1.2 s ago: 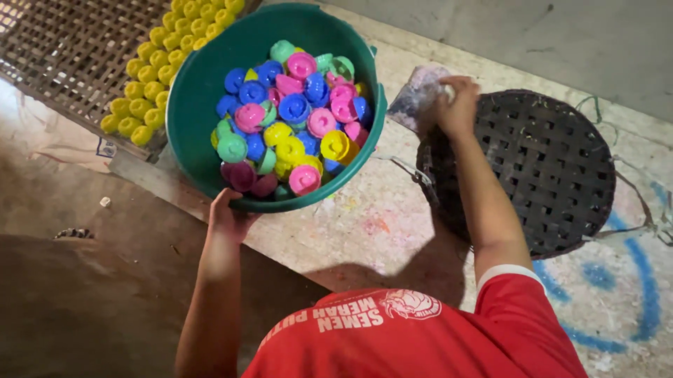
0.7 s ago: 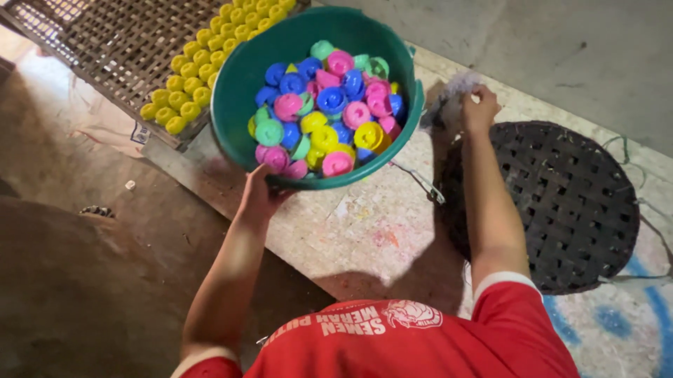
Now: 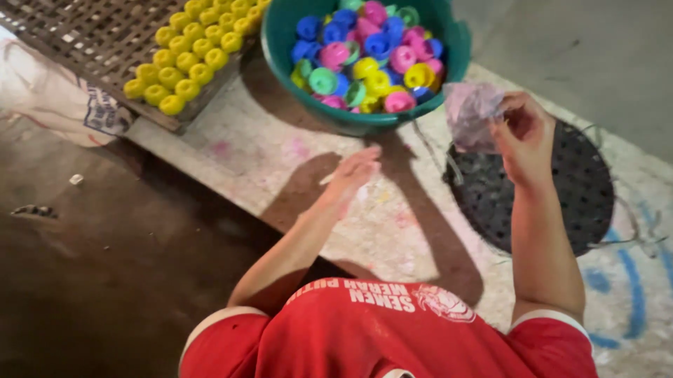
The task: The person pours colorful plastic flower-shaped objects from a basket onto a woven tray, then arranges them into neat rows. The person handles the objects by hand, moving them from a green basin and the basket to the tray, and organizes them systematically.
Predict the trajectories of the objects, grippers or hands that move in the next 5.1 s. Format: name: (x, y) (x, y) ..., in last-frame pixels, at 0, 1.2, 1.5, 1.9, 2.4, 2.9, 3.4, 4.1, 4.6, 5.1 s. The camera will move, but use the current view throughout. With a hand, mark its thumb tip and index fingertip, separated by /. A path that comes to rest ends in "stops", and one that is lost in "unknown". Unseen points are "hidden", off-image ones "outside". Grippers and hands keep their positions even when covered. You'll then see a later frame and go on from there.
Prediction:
crumpled pale purple rag: (472, 116) (151, 167) hidden hidden hidden hidden hidden hidden hidden hidden
left hand: (377, 165)/(378, 148) (36, 276)/(27, 267) (58, 254)/(53, 244) (63, 232)/(62, 219) (84, 201)/(74, 181) (194, 238)/(192, 228) (275, 224)/(284, 220) (309, 224)/(314, 215) (308, 225)/(314, 224) (294, 222)/(309, 219)
right hand: (493, 116)/(500, 115) (152, 162)/(160, 148) (171, 160)/(179, 150) (95, 201)/(81, 178) (84, 225)/(153, 177) (172, 274)/(219, 226) (322, 270)/(330, 212) (287, 254)/(328, 212) (304, 234)/(311, 224) (314, 227)/(314, 223)

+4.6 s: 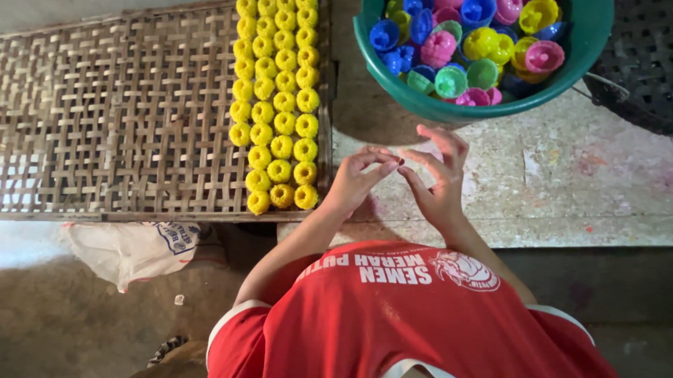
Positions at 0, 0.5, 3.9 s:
left hand: (392, 166)/(395, 165) (375, 174)/(386, 164) (190, 169)/(176, 148)

